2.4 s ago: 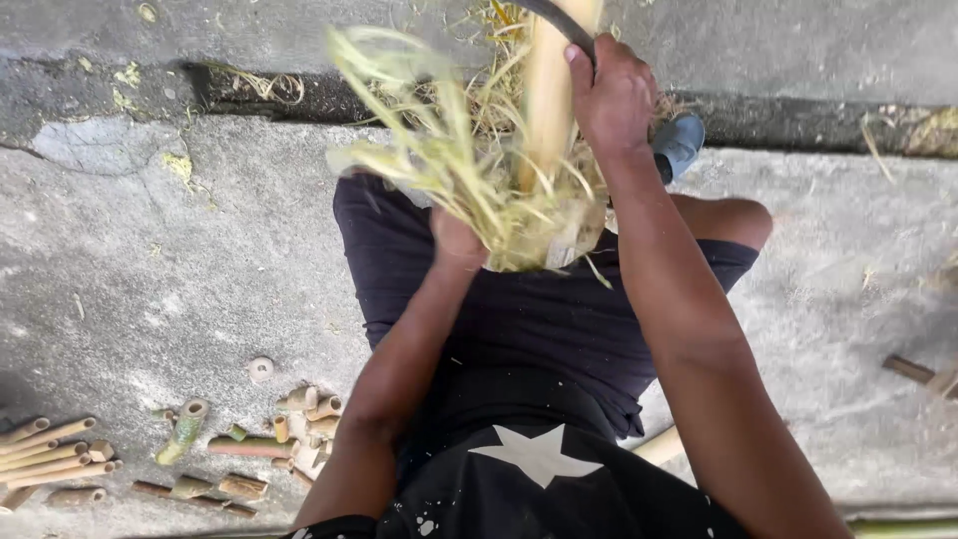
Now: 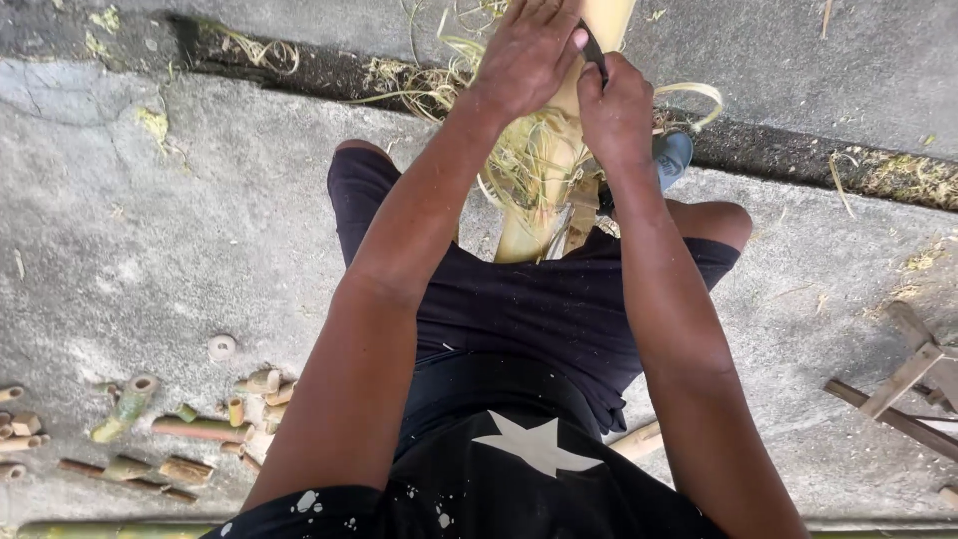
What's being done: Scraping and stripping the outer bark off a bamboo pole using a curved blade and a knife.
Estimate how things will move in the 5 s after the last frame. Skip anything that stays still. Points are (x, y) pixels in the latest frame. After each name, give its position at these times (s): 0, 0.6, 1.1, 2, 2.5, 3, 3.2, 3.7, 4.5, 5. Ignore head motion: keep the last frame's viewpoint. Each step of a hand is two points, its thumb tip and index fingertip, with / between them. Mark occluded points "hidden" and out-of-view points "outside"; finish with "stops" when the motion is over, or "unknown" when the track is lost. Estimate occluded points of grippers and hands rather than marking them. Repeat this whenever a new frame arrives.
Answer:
curved sickle blade: (590, 48) (604, 81) (577, 44) (553, 171) (519, 240) (558, 248) (568, 241) (572, 233) (582, 217) (576, 246)
right hand: (592, 63)/(593, 75) (601, 95)/(596, 108) (582, 65)/(594, 64) (559, 185)/(569, 184) (540, 268)/(574, 257) (609, 218)/(646, 204) (655, 193)/(638, 200) (661, 171)/(650, 189) (665, 153)/(653, 172) (658, 174)/(653, 195)

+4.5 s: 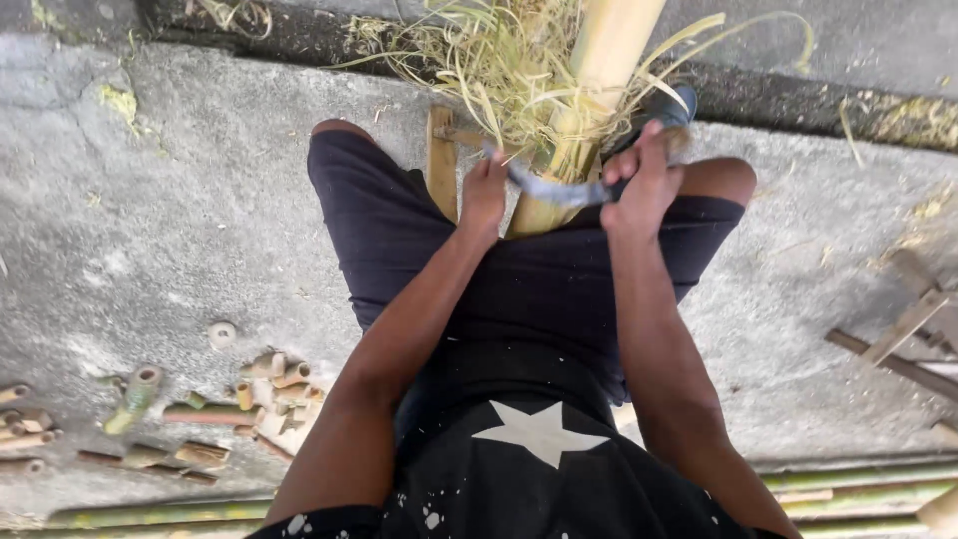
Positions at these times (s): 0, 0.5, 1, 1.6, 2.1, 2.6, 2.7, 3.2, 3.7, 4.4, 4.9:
curved sickle blade: (569, 193) (563, 223) (561, 200) (553, 214) (547, 232) (552, 190) (556, 185) (545, 180) (548, 199) (546, 198) (545, 177)
left hand: (498, 155)/(511, 164) (496, 179)/(509, 196) (492, 175)/(499, 198) (482, 180)/(494, 197) (476, 199)/(490, 218) (478, 175)/(483, 202) (475, 168)/(484, 192) (469, 154)/(479, 168) (474, 173)/(483, 171) (471, 169)/(477, 198) (476, 152)/(492, 163)
right hand: (655, 124)/(642, 145) (648, 147)/(642, 169) (645, 120)/(634, 144) (618, 138)/(623, 158) (620, 161)/(612, 170) (627, 106)/(618, 127) (629, 112)/(625, 127) (616, 97)/(612, 117) (617, 125)/(615, 139) (619, 131)/(607, 148) (607, 100)/(604, 118)

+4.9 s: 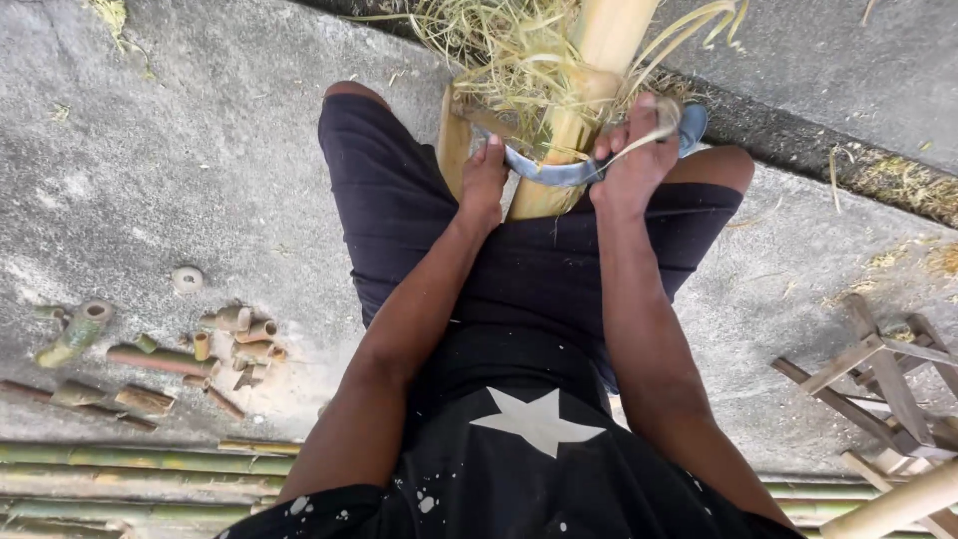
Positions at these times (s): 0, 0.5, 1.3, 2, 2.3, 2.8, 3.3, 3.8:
curved sickle blade: (566, 175) (559, 191) (590, 130) (581, 124) (551, 238) (610, 31) (631, 45) (606, 90)
left hand: (497, 137)/(511, 150) (493, 151)/(502, 167) (511, 79)/(529, 96) (501, 79)/(517, 89) (488, 183)/(491, 205) outside outside/(554, 17) (546, 16)/(557, 38)
right hand: (649, 109)/(641, 126) (638, 115)/(637, 131) (692, 57)/(675, 76) (677, 99)/(660, 125) (641, 181)/(631, 190) outside outside (688, 94)/(676, 94)

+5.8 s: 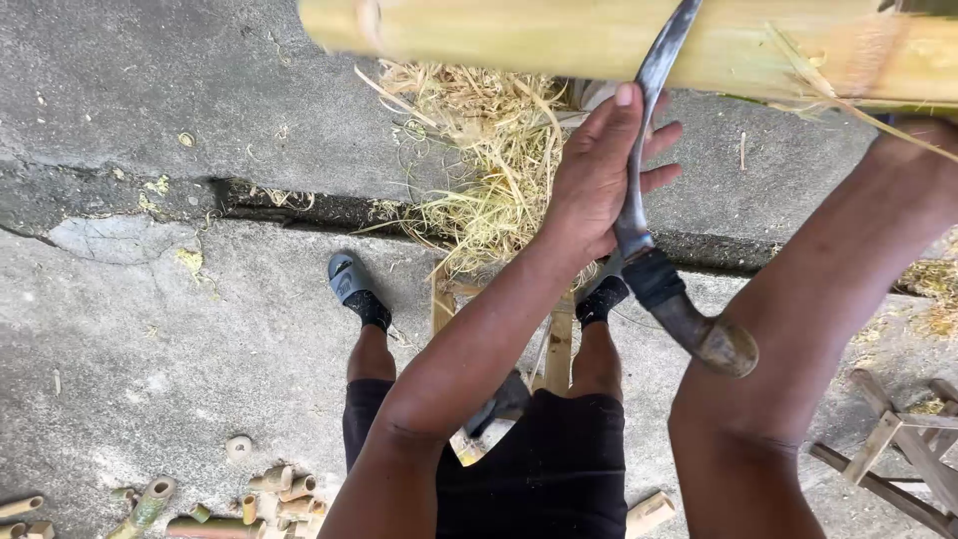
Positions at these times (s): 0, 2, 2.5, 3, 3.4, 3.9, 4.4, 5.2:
curved sickle blade: (633, 217) hidden hidden (515, 155) (507, 238) (515, 322) (507, 332) (528, 383)
stripped bamboo pole: (704, 42) (534, 182) (525, 180) (510, 253) (520, 253) (511, 263) (509, 375) (501, 400)

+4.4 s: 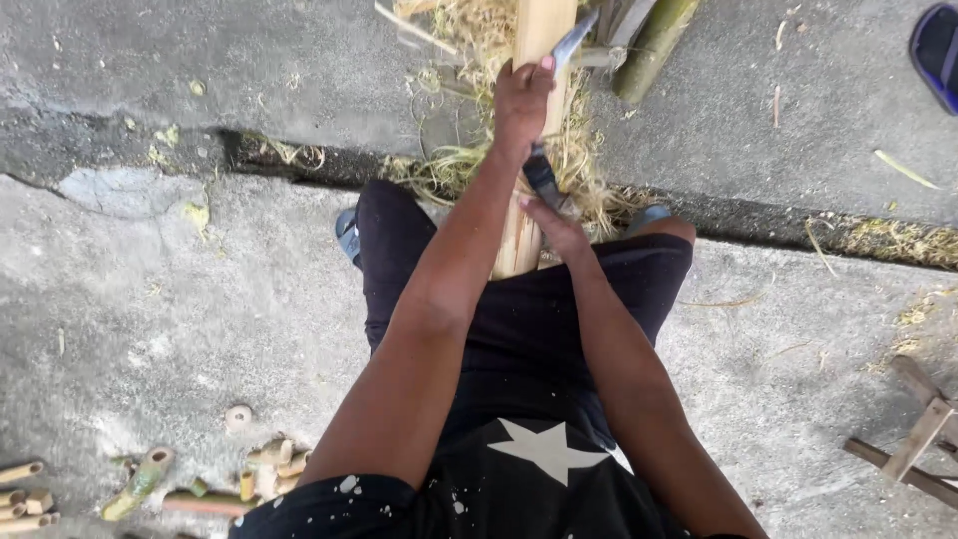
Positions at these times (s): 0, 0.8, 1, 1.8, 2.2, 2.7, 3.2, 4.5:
curved sickle blade: (539, 142) (553, 205) (562, 186) (553, 184) (549, 211) (553, 182) (566, 140) (555, 224)
stripped bamboo pole: (546, 120) (542, 132) (544, 118) (539, 118) (548, 143) stops
left hand: (545, 55)/(543, 77) (530, 229)/(506, 203) (540, 251)/(512, 208) (543, 230)/(508, 192) (487, 195)/(496, 210) (494, 156)/(506, 174) (507, 122)/(515, 147) (499, 202)/(508, 220)
right hand: (521, 200)/(534, 194) (625, 165)/(616, 172) (652, 133)/(645, 148) (633, 105)/(619, 119) (617, 139)/(613, 153) (629, 124)/(619, 137) (642, 69)/(636, 82) (628, 155)/(621, 167)

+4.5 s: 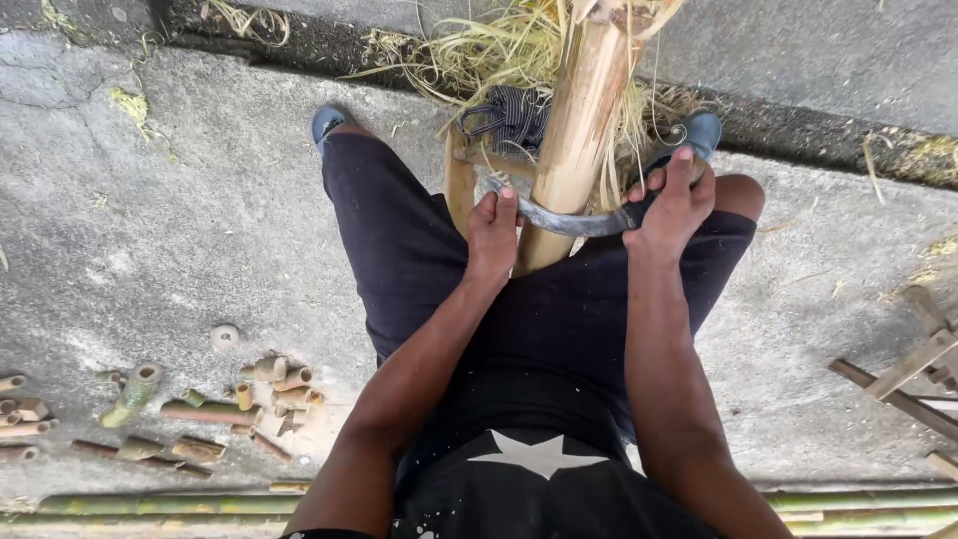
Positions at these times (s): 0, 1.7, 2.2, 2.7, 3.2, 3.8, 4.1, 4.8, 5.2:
curved sickle blade: (581, 223) outside (622, 25) (614, 71) (610, 43) (625, 71) (641, 54) (636, 23) (634, 23)
right hand: (688, 144)/(674, 156) outside outside/(686, 42) (648, 75)/(647, 107) (641, 34)/(664, 77) (649, 69)/(669, 96) (667, 51)/(688, 89) (664, 35)/(670, 76) (666, 44)/(678, 82)

